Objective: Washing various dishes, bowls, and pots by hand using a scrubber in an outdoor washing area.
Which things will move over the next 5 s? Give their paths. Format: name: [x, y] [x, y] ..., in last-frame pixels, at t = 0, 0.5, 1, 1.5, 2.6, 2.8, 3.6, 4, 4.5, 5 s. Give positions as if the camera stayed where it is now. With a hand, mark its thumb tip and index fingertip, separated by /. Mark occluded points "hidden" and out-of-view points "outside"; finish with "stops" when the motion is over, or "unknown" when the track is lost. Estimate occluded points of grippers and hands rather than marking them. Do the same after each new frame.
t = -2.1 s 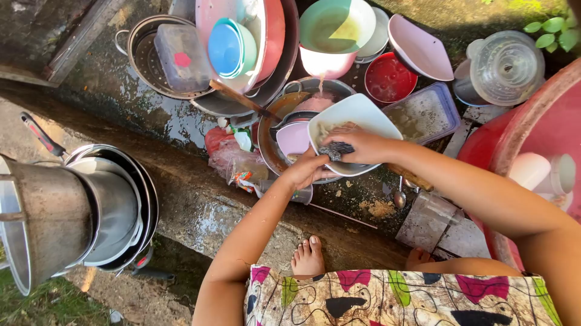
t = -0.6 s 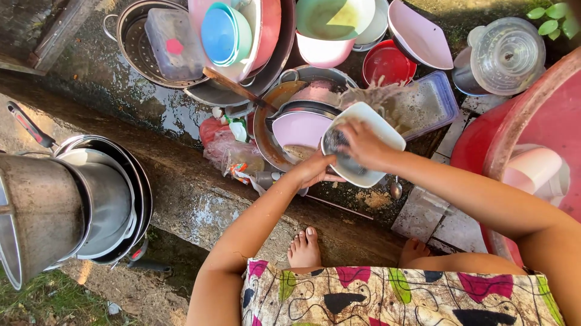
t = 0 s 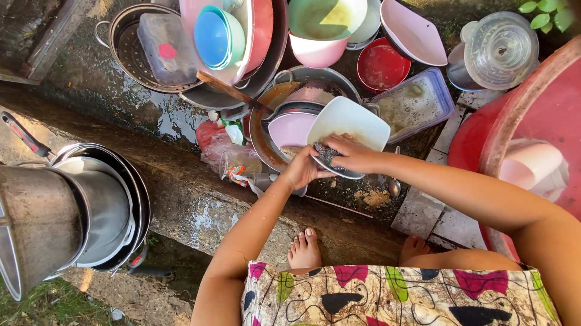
white square bowl: [349, 137] [345, 152] [351, 147] [350, 144] [351, 160] [351, 159] [336, 95] [329, 106] [328, 120] [330, 166]
steel wool scrubber with beige rag: [330, 153] [346, 158] [352, 143] [345, 166] [336, 124] [351, 104] [355, 149] [365, 139] [346, 128] [329, 134]
left hand: [317, 150]/[332, 146] [317, 141]/[322, 144] [317, 131]/[323, 129] [313, 125]/[321, 134] [346, 157]/[343, 153] [347, 162]/[353, 140] [340, 138]/[335, 120] [312, 124]/[316, 111] [313, 126]/[319, 116] [322, 153]/[326, 142]
right hand: [333, 161]/[322, 141] [345, 184]/[338, 161] [355, 167]/[341, 152] [359, 184]/[341, 161] [329, 133]/[332, 123] [337, 123]/[339, 113] [368, 120]/[348, 129] [378, 110]/[356, 113] [336, 141]/[334, 120] [318, 152]/[320, 136]

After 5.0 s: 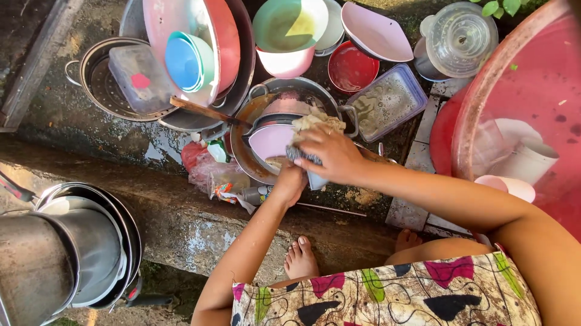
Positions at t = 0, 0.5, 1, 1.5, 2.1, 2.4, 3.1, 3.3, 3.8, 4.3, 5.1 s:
white square bowl: [317, 172] [331, 164] [308, 122] [303, 103] [340, 134] [329, 139] [326, 142] [326, 139] [323, 145] [324, 147] [321, 154]
steel wool scrubber with beige rag: [308, 143] [319, 117] [358, 134] [335, 138] [319, 122] [330, 149] [327, 147] [319, 140] [342, 162] [327, 167] [361, 154]
left hand: [307, 161]/[310, 149] [326, 171]/[328, 154] [283, 138]/[285, 119] [266, 111]/[299, 108] [318, 158]/[323, 155] [307, 166]/[309, 143] [307, 173]/[309, 149] [296, 147]/[295, 140] [290, 143]/[294, 138] [291, 141]/[295, 140] [297, 149]/[294, 133]
right hand: [299, 161]/[300, 145] [315, 124]/[318, 111] [348, 98]/[335, 105] [333, 147]/[324, 131] [323, 111]/[325, 110] [332, 163]/[323, 146] [333, 169]/[322, 132] [317, 153]/[323, 117] [330, 178]/[317, 167] [321, 174]/[310, 165] [356, 180]/[334, 163]

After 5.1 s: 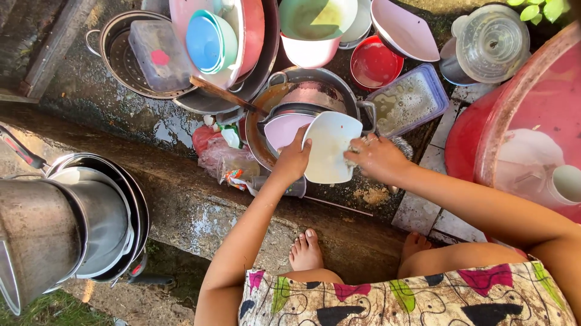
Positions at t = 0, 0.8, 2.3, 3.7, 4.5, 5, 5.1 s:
white square bowl: [332, 148] [441, 73] [533, 115] stops
steel wool scrubber with beige rag: [374, 150] [368, 156] [390, 48] [382, 118] [392, 34] [336, 67] [327, 100]
pink square bowl: [405, 30] [405, 30] [399, 2] [291, 60] [346, 71] [348, 79] [337, 87]
left hand: [310, 140]/[308, 123] [417, 89]/[394, 66] [341, 95]/[343, 92] [274, 109]/[275, 106] [310, 95]/[315, 88] [318, 97]/[320, 90] [305, 100]/[309, 90]
right hand: [366, 177]/[345, 157] [367, 175]/[369, 142] [380, 44]/[396, 34] [373, 127]/[375, 104] [404, 23]/[392, 17] [323, 89]/[315, 71] [326, 109]/[313, 97]

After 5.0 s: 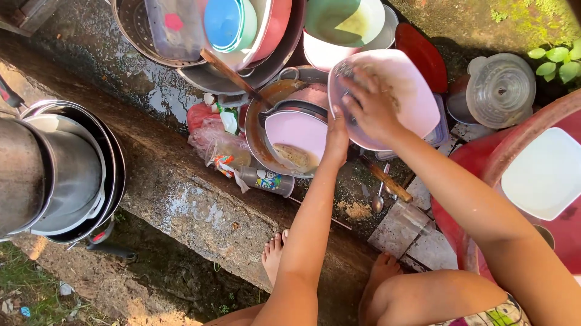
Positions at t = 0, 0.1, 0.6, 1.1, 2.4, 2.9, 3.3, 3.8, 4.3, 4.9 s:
steel wool scrubber with beige rag: [363, 81] [347, 112] [356, 91] [360, 93] [386, 100] [350, 130] [371, 86] [377, 104] [336, 125] [387, 113]
pink square bowl: [384, 99] [372, 105] [382, 108] [383, 108] [359, 92] [353, 93] [384, 115] [352, 96] [351, 91] [358, 88]
left hand: [337, 106]/[338, 100] [324, 106]/[328, 97] [333, 110]/[331, 100] [328, 108]/[330, 99] [308, 93]/[307, 90] [303, 94]/[301, 90] [338, 104]/[335, 99] [300, 94]/[303, 92] [298, 93]/[304, 90] [308, 77]/[327, 75]
right hand: [345, 100]/[341, 80] [343, 121]/[333, 106] [354, 108]/[357, 73] [359, 106]/[372, 52] [388, 101]/[387, 87] [353, 141]/[348, 129] [373, 80]/[375, 64] [376, 105]/[376, 93] [340, 136]/[331, 127] [367, 130]/[371, 103]

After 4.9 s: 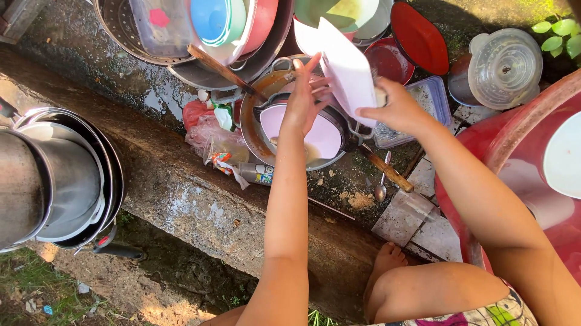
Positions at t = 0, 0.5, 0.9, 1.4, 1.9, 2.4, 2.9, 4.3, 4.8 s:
steel wool scrubber with beige rag: [379, 98] [424, 57] [369, 68] [358, 74] [390, 52] [384, 64] [370, 66] [408, 64] [421, 42]
pink square bowl: [348, 72] [348, 50] [362, 78] [362, 117] [366, 107] [358, 102] [366, 112] [345, 88] [360, 91]
left hand: [294, 64]/[316, 60] [291, 74]/[292, 60] [352, 95]/[342, 65] [352, 108]/[351, 92] [350, 106]/[352, 83] [358, 125]/[353, 84] [360, 133]/[359, 101] [304, 98]/[317, 92] [324, 107]/[326, 97]
right hand: [359, 117]/[362, 87] [410, 51]/[422, 44] [357, 83]/[370, 52] [355, 84]/[365, 72] [381, 53]/[381, 49] [379, 53]/[371, 54] [355, 73]/[368, 70] [393, 54]/[406, 53] [400, 41]/[405, 29]

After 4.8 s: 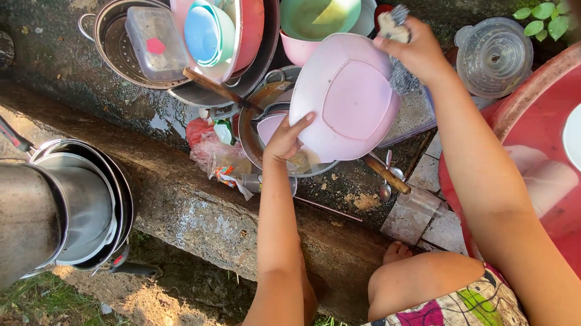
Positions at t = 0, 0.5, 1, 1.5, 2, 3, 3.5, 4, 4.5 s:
steel wool scrubber with beige rag: [397, 43] [370, 72] [323, 98] [342, 83] [382, 64] [351, 82] [342, 97] [367, 69] [335, 105]
pink square bowl: [345, 97] [345, 91] [347, 100] [352, 120] [348, 113] [355, 117] [350, 120] [347, 104] [320, 72]
left hand: [311, 116]/[314, 105] [325, 116]/[324, 101] [334, 124]/[333, 111] [345, 132]/[344, 110] [331, 140]/[332, 114] [353, 133]/[349, 113] [350, 132]/[345, 111] [342, 127]/[336, 107] [307, 101]/[304, 90]
right hand: [376, 45]/[380, 33] [362, 42]/[353, 36] [324, 110]/[317, 84] [340, 89]/[337, 64] [367, 52]/[361, 50] [347, 88]/[339, 70] [342, 101]/[338, 81] [355, 68]/[362, 46] [327, 112]/[331, 93]

